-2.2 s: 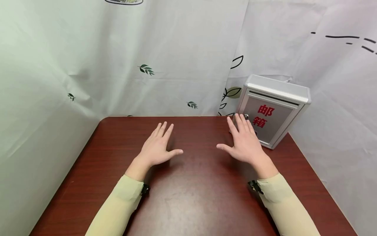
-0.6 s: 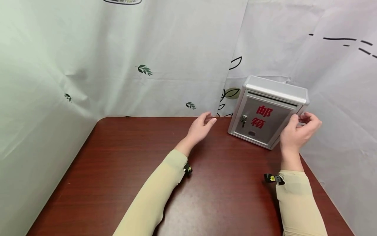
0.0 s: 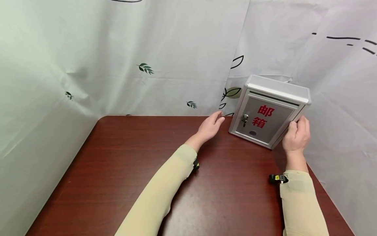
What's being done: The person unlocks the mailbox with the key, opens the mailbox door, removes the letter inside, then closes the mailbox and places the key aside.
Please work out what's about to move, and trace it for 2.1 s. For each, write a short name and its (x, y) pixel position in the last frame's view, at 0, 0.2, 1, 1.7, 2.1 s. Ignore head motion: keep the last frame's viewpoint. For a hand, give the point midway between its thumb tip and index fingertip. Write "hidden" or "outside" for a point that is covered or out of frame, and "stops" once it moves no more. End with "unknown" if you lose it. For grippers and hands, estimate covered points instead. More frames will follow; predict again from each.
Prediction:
silver mailbox with hinged door: (269, 112) (269, 112) (265, 112) (261, 112) (259, 111)
left hand: (221, 114) (223, 114) (231, 115) (227, 114) (226, 110)
right hand: (297, 118) (293, 123) (290, 126) (285, 122) (282, 121)

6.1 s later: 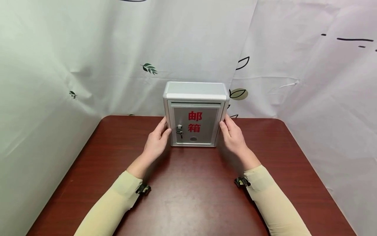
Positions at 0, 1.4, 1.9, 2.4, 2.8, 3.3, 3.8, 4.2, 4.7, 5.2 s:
right hand: (219, 116) (222, 116) (204, 125) (191, 129) (185, 130) (180, 132) (177, 133) stops

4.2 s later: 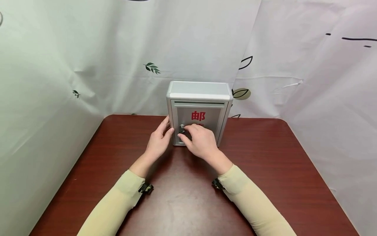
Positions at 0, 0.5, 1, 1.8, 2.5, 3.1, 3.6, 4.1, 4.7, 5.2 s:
bunch of black-headed keys: (182, 130) (182, 130) (182, 130) (182, 129) (182, 129) (182, 130) (181, 131) (180, 134) (180, 134) (180, 137)

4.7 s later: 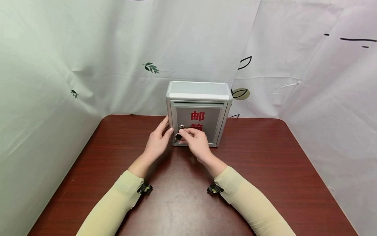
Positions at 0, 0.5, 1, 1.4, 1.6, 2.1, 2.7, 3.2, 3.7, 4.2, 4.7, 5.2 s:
bunch of black-headed keys: (179, 134) (179, 137) (181, 142) (184, 146) (185, 148) (191, 154) (199, 159) (207, 163) (216, 165) (222, 166) (230, 167) (235, 169)
right hand: (176, 132) (177, 136) (178, 141) (180, 145) (181, 147) (188, 153) (196, 159) (204, 163) (214, 166) (220, 166) (228, 166) (234, 165)

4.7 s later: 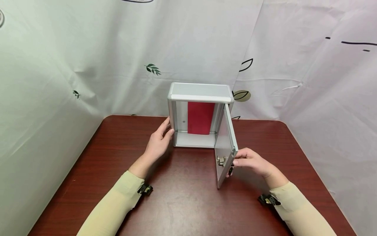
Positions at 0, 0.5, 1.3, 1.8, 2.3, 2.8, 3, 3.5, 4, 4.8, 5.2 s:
left hand: (169, 123) (169, 123) (164, 118) (163, 117) (184, 129) (189, 125) (190, 122) (189, 117) (191, 116) (197, 119) (199, 119)

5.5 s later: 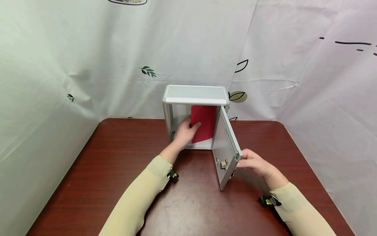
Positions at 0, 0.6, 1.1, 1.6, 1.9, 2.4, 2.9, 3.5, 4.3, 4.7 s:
red envelope: (203, 123) (201, 125) (196, 127) (188, 131) (181, 133) (165, 136) (150, 136) (135, 136) (129, 137) (129, 141)
left hand: (197, 121) (194, 124) (189, 127) (181, 132) (174, 134) (158, 137) (142, 138) (127, 136) (119, 134) (118, 137)

